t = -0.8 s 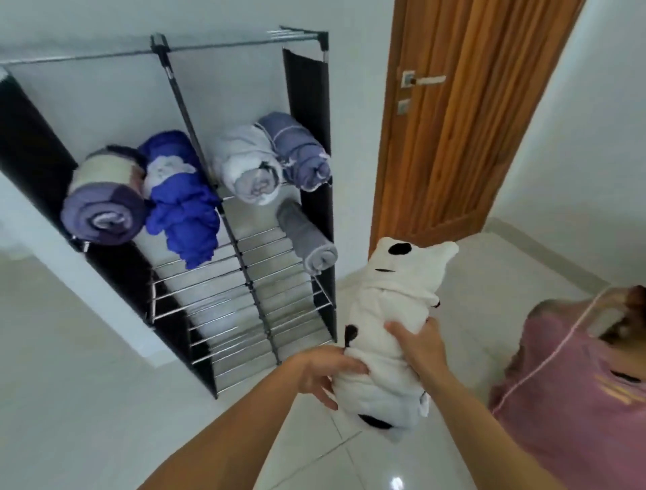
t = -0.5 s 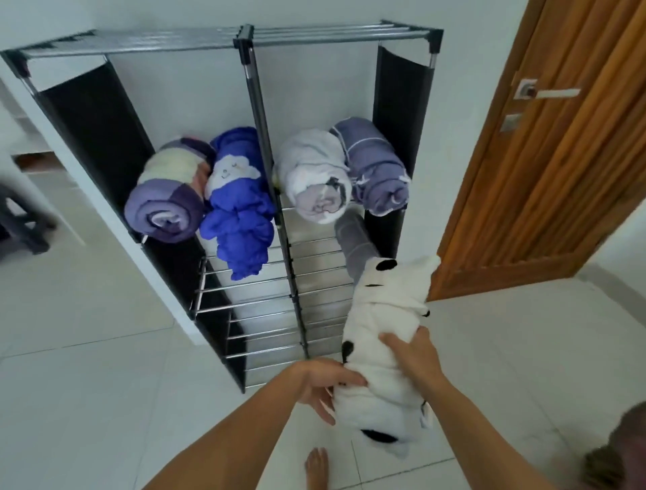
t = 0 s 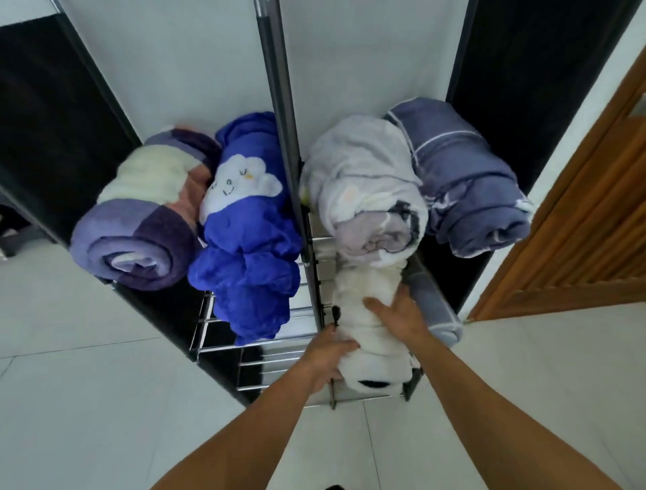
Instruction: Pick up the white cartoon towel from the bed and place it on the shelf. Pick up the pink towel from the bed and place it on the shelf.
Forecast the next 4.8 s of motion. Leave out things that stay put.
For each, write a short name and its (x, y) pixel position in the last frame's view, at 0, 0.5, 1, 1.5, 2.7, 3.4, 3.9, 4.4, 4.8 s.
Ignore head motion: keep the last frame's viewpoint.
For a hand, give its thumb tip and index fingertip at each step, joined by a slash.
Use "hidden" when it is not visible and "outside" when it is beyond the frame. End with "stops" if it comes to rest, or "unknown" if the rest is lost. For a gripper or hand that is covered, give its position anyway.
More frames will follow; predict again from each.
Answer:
rolled white cartoon towel with black spots: (369, 321) (361, 301) (360, 304) (362, 309) stops
left hand: (360, 347)/(355, 331) (357, 334)/(351, 310) (361, 340)/(351, 320) (433, 462)/(412, 427) unknown
right hand: (364, 297)/(391, 282) (380, 320)/(396, 313) (380, 333)/(391, 324) outside unknown

